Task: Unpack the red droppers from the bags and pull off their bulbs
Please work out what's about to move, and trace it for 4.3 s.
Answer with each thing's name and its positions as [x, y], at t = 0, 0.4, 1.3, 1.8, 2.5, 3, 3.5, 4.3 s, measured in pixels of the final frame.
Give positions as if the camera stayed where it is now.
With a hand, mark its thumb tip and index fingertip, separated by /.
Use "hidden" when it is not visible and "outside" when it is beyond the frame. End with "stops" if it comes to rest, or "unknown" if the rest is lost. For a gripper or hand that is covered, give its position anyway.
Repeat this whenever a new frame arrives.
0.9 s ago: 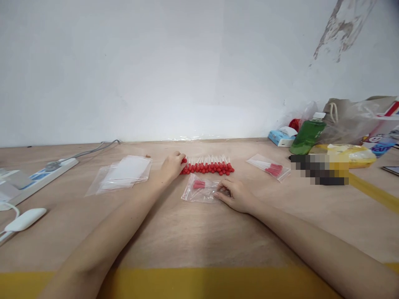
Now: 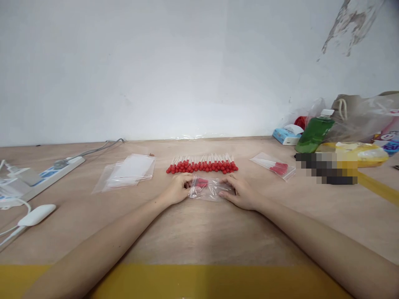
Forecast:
clear zip bag: [209, 189] [210, 188] [207, 188] [206, 189] [210, 191] [210, 194] [177, 159] [135, 166]
clear zip bag: [273, 165] [273, 165] [273, 165] [273, 165] [273, 165] [265, 163] [269, 164] [198, 195]
bunch of red droppers: [206, 184] [205, 186] [167, 146] [194, 159] [194, 163] [194, 163] hidden hidden
bunch of red droppers: [273, 169] [273, 169] [273, 169] [273, 169] [273, 169] hidden hidden [203, 195]
bunch of red droppers: [277, 164] [277, 164] [277, 164] [277, 164] [277, 164] hidden hidden [205, 188]
left hand: [202, 188]/[204, 181] [201, 189]/[198, 187] [162, 147]/[160, 139] [196, 162]/[200, 163] [196, 199]/[205, 186] [194, 185]/[188, 178] [163, 162]/[158, 161] [186, 182]/[190, 176]
right hand: [221, 193]/[220, 184] [222, 194]/[220, 188] [222, 194]/[219, 188] [222, 194]/[220, 188] [222, 197]/[215, 182] [260, 166]/[264, 161] [275, 168]/[273, 170] [216, 204]/[206, 201]

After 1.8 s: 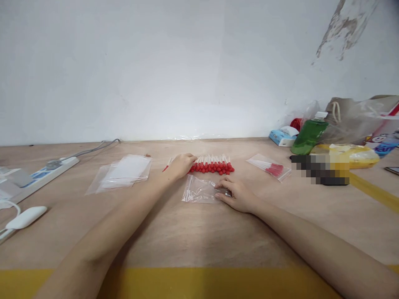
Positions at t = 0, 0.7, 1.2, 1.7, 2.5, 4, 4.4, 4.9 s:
clear zip bag: [202, 190] [206, 193] [206, 195] [174, 160] [130, 168] stops
clear zip bag: [269, 168] [269, 168] [261, 164] [265, 165] [193, 196] [195, 203] [198, 203] [195, 200]
bunch of red droppers: [269, 170] [269, 170] hidden hidden [199, 196] [201, 203] [203, 204] [199, 204]
bunch of red droppers: [273, 166] [273, 166] hidden hidden [200, 190] hidden hidden [198, 197]
left hand: [192, 163]/[196, 164] [191, 201]/[201, 187] [190, 186]/[184, 180] [159, 163]/[154, 162] [182, 184]/[186, 177] [210, 197]/[213, 198] [212, 195]/[211, 198] [207, 190]/[213, 191]
right hand: [218, 195]/[216, 189] [218, 198]/[211, 183] [256, 167]/[260, 162] [271, 169]/[270, 171] [211, 205]/[202, 202] [209, 197]/[215, 201] [215, 192]/[216, 201] [216, 194]/[217, 192]

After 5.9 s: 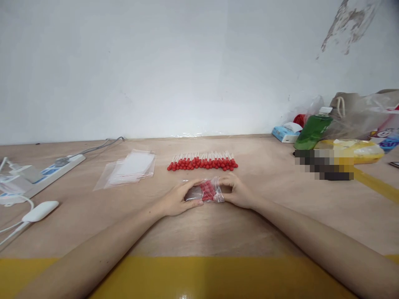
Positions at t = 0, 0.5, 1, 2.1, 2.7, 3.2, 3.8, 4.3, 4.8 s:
bunch of red droppers: [205, 196] [206, 196] [215, 189] [245, 168] [238, 161] stops
bunch of red droppers: [203, 186] [204, 188] [203, 189] [203, 189] [203, 189] [204, 189] [204, 190] [207, 195] [218, 193]
right hand: [215, 196]/[212, 189] [215, 205]/[217, 194] [226, 194]/[226, 186] [258, 163]/[256, 160] [242, 161]/[242, 161] [239, 163]/[242, 163] [219, 191]/[218, 192] [216, 201]/[218, 193] [224, 199]/[225, 189]

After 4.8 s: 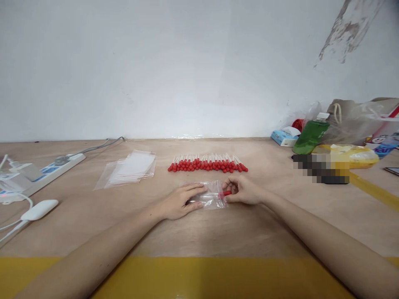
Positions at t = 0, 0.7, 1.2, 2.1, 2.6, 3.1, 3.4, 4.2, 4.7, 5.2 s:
clear zip bag: [207, 195] [202, 196] [201, 196] [200, 194] [193, 198] [148, 162] [136, 165] stops
bunch of red droppers: [219, 194] [245, 173] [243, 158] [239, 163] [238, 164] [238, 164] [238, 164] [238, 164] hidden hidden
red dropper bulb: hidden hidden hidden [170, 169] [170, 169] [170, 169] [170, 169] [170, 169] [169, 165] [193, 179]
clear glass dropper tube: hidden hidden hidden [175, 159] [175, 159] [175, 159] [175, 159] [175, 159] [176, 159] [205, 176]
left hand: [202, 205]/[209, 189] [203, 210]/[213, 193] [204, 214]/[214, 195] [198, 192]/[206, 187] [191, 189]/[190, 182] [147, 160]/[142, 162] [134, 161]/[122, 157] [166, 170]/[167, 163] [169, 166]/[171, 164] [187, 182]/[191, 178]
right hand: [224, 200]/[226, 191] [257, 168]/[254, 166] [246, 160]/[243, 158] [240, 166]/[238, 161] [213, 210]/[200, 194] [217, 204]/[207, 190] [216, 203]/[207, 191] [216, 204]/[207, 192] [216, 204]/[207, 193] [217, 188]/[216, 168]

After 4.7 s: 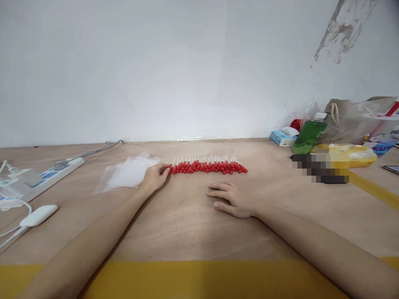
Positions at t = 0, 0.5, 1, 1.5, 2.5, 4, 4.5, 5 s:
red dropper bulb: [168, 168] [192, 182] [193, 181] [193, 185] [162, 178] [168, 176] stops
clear glass dropper tube: [175, 161] [204, 179] [204, 183] [202, 185] [202, 180] [197, 185] stops
red dropper bulb: hidden [170, 170] [170, 170] [170, 170] [170, 170] [190, 182] [193, 190] [186, 191]
clear glass dropper tube: hidden [176, 162] [176, 162] [176, 162] [176, 162] [203, 179] [201, 191] [206, 191]
left hand: [169, 169]/[171, 166] [187, 184]/[191, 181] [194, 187]/[197, 180] [191, 182]/[190, 187] [167, 178]/[164, 177] [186, 186]/[188, 182] [193, 192]/[196, 191] [184, 190]/[185, 193]
right hand: [216, 206]/[207, 195] [216, 190]/[215, 169] [205, 184]/[201, 183] [207, 185]/[209, 190] [201, 185]/[205, 185] [208, 187]/[207, 170] [204, 192]/[202, 192] [213, 189]/[213, 194]

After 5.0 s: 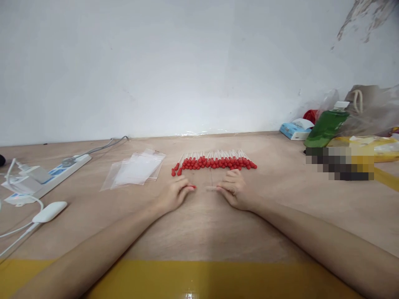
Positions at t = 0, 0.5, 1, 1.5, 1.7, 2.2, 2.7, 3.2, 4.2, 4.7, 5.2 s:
red dropper bulb: [193, 188] [165, 166] hidden hidden hidden [167, 172] [167, 172] [167, 172] [167, 172] hidden hidden
clear glass dropper tube: [214, 189] [217, 174] [211, 178] [209, 180] [206, 182] stops
red dropper bulb: [179, 172] [179, 172] [179, 172] [173, 165] [171, 163] [200, 183] [196, 184] [180, 174] [167, 173] [168, 174] hidden
clear glass dropper tube: [184, 162] [184, 162] [184, 162] [181, 158] [179, 153] [210, 181] [207, 185] [222, 169] [207, 178] [206, 178] [207, 181]
left hand: [191, 187]/[191, 190] [168, 169]/[166, 164] [182, 175]/[178, 171] [171, 166]/[170, 167] [171, 167]/[170, 165] [195, 187]/[196, 186] [196, 184]/[194, 190] [177, 172]/[180, 172] [171, 173]/[170, 167] [180, 166]/[176, 169] [180, 164]/[178, 164]
right hand: [220, 187]/[220, 191] [223, 177]/[220, 179] [209, 185]/[212, 180] [212, 186]/[209, 173] [214, 184]/[210, 168] [215, 180]/[213, 177] [212, 187]/[213, 188] [229, 172]/[225, 171] [201, 189]/[205, 180] [203, 185]/[205, 177] [208, 177]/[213, 157]

